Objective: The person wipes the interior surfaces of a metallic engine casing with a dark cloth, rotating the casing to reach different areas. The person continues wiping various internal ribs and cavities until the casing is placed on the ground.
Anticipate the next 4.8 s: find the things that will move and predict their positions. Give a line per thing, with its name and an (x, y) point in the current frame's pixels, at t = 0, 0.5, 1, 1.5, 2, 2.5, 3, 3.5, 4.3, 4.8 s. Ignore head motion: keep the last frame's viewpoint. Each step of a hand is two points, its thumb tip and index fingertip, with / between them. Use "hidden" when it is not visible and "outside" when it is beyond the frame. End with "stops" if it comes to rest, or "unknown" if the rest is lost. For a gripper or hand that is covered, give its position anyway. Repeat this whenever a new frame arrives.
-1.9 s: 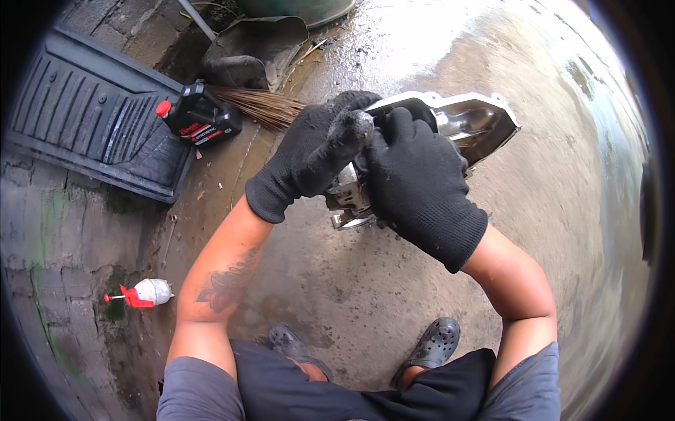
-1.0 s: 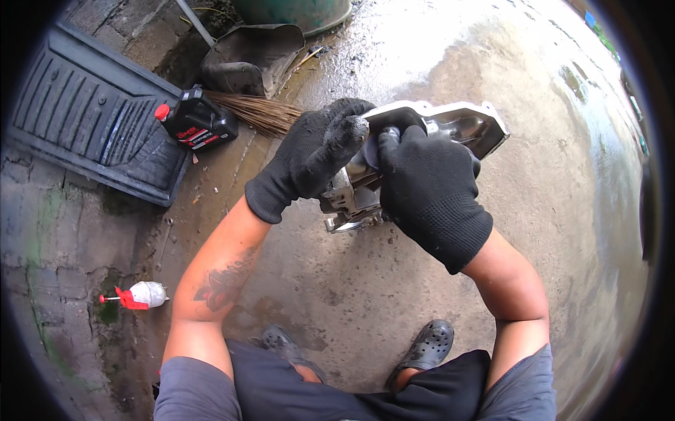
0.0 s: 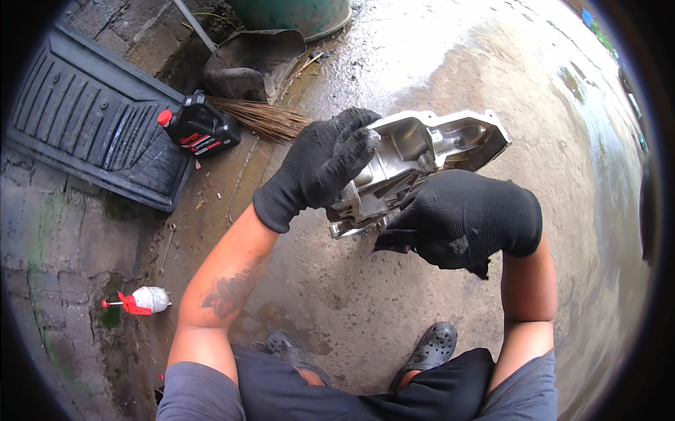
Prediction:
metal engine casing: (413, 160) (410, 160) (410, 150) (405, 146) (409, 149) (400, 148) (399, 146) (388, 144) (407, 146) (410, 148)
dark cloth: (397, 238) (409, 109) (414, 121) (385, 248) (454, 114) (459, 106) (440, 114) (427, 118) (380, 185) (380, 178)
left hand: (369, 156)/(388, 130) (360, 135)/(372, 105) (355, 144)/(360, 106) (342, 128)/(356, 90) (344, 128)/(373, 98) (348, 111)/(368, 90) (349, 110)/(362, 91) (337, 111)/(348, 88) (338, 116)/(351, 85) (348, 134)/(364, 90)
right hand: (421, 246)/(400, 231) (378, 174)/(365, 145) (369, 164)/(370, 149) (396, 225)/(381, 186) (410, 159)/(399, 112) (447, 133)/(435, 102) (433, 136)/(431, 105) (415, 150)/(413, 122) (371, 212)/(355, 188) (359, 211)/(360, 199)

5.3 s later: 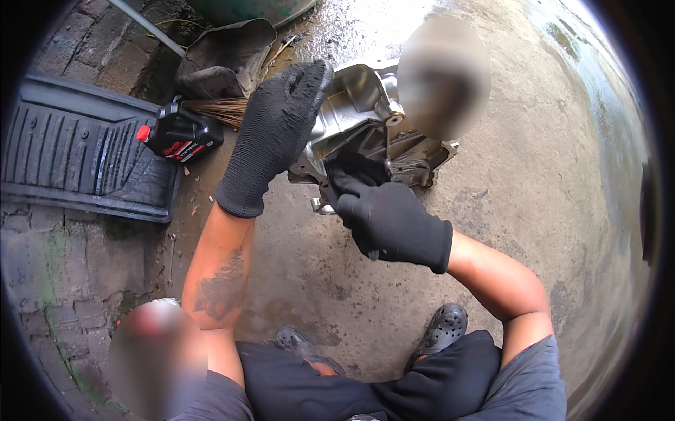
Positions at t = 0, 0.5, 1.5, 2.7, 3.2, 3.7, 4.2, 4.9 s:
metal engine casing: (382, 128) (368, 124) (369, 122) (365, 123) (376, 123) (379, 121) stops
dark cloth: (353, 174) (383, 115) (332, 158) (337, 152) (333, 157) (332, 159) (334, 194) (335, 153)
left hand: (315, 108)/(324, 63) (296, 92)/(314, 54) (307, 103)/(314, 56) (279, 87)/(298, 58) (302, 95)/(321, 57) (290, 92)/(320, 60) (288, 92)/(313, 59) (289, 88)/(318, 56)
right hand: (358, 227)/(350, 220) (372, 171)/(378, 126) (368, 176)/(350, 143) (339, 193)/(340, 149) (332, 194)/(336, 177) (346, 177)/(348, 168) (372, 211)/(359, 190) (351, 187)/(351, 178)

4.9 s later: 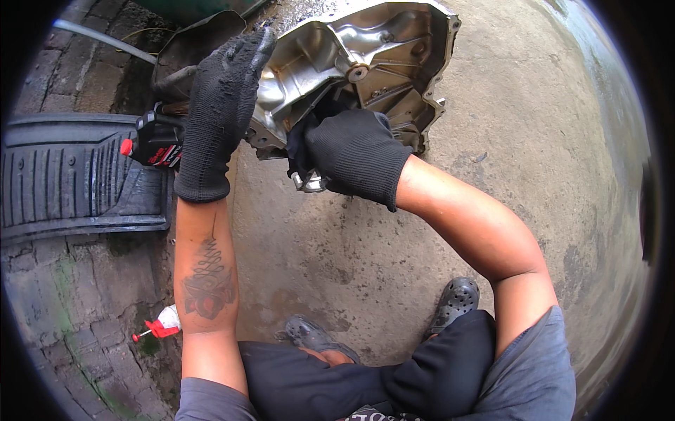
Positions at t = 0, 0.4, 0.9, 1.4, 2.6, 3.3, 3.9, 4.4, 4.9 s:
metal engine casing: (351, 89) (350, 93) (350, 94) (337, 100) (352, 97) (344, 81) (341, 79) (348, 83) (349, 85)
dark cloth: (308, 132) (314, 226) (289, 139) (279, 289) (297, 181) (287, 142) (292, 120) (285, 136) (286, 148)
left hand: (245, 73)/(268, 33) (246, 75)/(267, 33) (237, 75)/(260, 36) (220, 78)/(233, 50) (239, 69)/(246, 42) (233, 56)/(245, 33) (238, 47)/(248, 26) (240, 63)/(262, 26) (239, 61)/(268, 25)
right hand: (331, 166)/(330, 156) (365, 232)/(348, 216) (299, 157)/(283, 154) (320, 293)/(324, 290) (334, 205)/(310, 195) (299, 163)/(262, 113) (303, 152)/(299, 107) (310, 147)/(300, 121) (318, 161)/(291, 121)

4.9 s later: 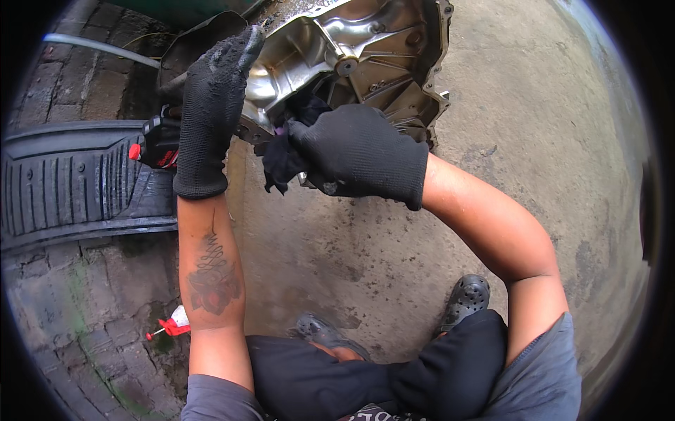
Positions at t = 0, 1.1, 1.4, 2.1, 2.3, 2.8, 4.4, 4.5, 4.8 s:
metal engine casing: (346, 82) (316, 87) (313, 92) (313, 93) (320, 89) (323, 87) (333, 92) stops
dark cloth: (287, 149) (329, 160) (350, 66) (350, 36) (344, 85) (374, 89) (380, 53) (383, 53) (370, 53)
left hand: (232, 65)/(258, 27) (221, 97)/(225, 52) (223, 92)/(229, 51) (224, 86)/(235, 52) (221, 74)/(241, 48) (225, 72)/(243, 46) (273, 60)/(259, 54) (271, 61)/(260, 57) (264, 60)/(260, 60)
right hand: (319, 161)/(290, 122) (363, 175)/(338, 146) (358, 101)/(353, 44) (370, 79)/(359, 32) (357, 115)/(336, 79) (388, 109)/(358, 77) (383, 88)/(385, 54) (386, 88)/(388, 53) (377, 86)/(379, 45)

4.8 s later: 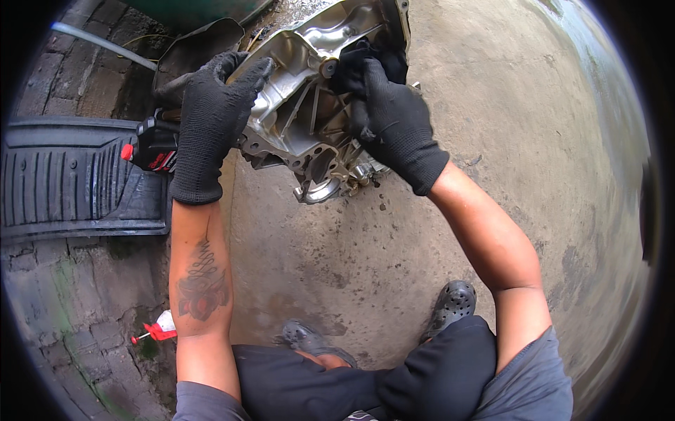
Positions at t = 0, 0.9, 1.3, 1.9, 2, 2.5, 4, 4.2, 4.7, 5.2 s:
metal engine casing: (325, 100) (336, 99) (342, 97) (342, 98) (340, 97) (338, 95) (332, 100) (340, 101) (340, 101) (346, 105)
dark cloth: (362, 65) (407, 43) (395, 70) (344, 128) (358, 162) (383, 115) (349, 120) (366, 181) (355, 161) (356, 174)
left hand: (263, 67)/(259, 67) (273, 63)/(267, 57) (287, 55)/(270, 48) (280, 52)/(272, 55) (279, 52)/(270, 54) (276, 54)/(271, 51) (278, 55)/(269, 61) (285, 53)/(277, 53) (281, 54)/(273, 56) (293, 56)/(280, 58)
right hand: (367, 96)/(371, 57) (390, 96)/(416, 45) (383, 116)/(391, 63) (360, 167)/(340, 131) (385, 175)/(359, 148) (390, 151)/(372, 118) (361, 169)/(345, 131) (386, 189)/(358, 166) (369, 181)/(352, 150) (369, 191)/(351, 164)

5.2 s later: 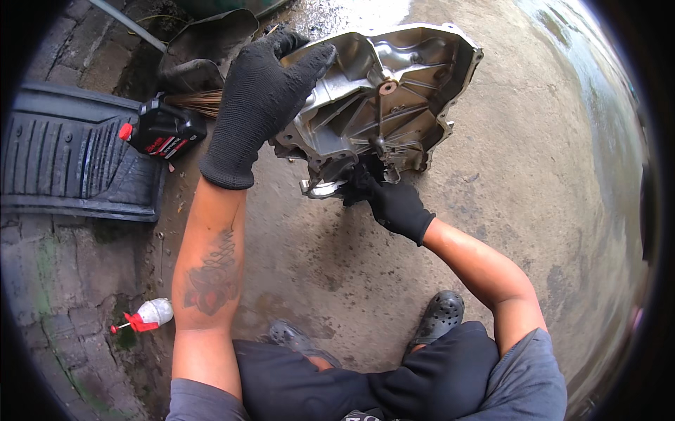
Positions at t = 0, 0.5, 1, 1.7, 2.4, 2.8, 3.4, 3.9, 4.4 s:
metal engine casing: (371, 111) (368, 109) (366, 108) (359, 105) (352, 100) (327, 101) (312, 115) (311, 115) (337, 102)
dark cloth: (361, 179) (357, 160) (363, 188) (386, 167) (387, 150) (389, 122) (396, 153) (369, 128) (349, 166)
left hand: (329, 55)/(311, 54) (320, 52)/(310, 47) (313, 52)/(307, 48) (288, 62)/(292, 52) (273, 60)/(280, 47) (248, 78)/(257, 61) (229, 93)/(232, 89) (230, 98)/(234, 93) (258, 68)/(261, 59)
right hand: (372, 197)/(357, 169) (372, 187)/(359, 147) (389, 200)/(370, 185) (387, 186)/(398, 173) (403, 172)/(397, 142) (401, 157)/(397, 123) (405, 177)/(400, 162) (380, 155)/(378, 129) (361, 194)/(350, 178)

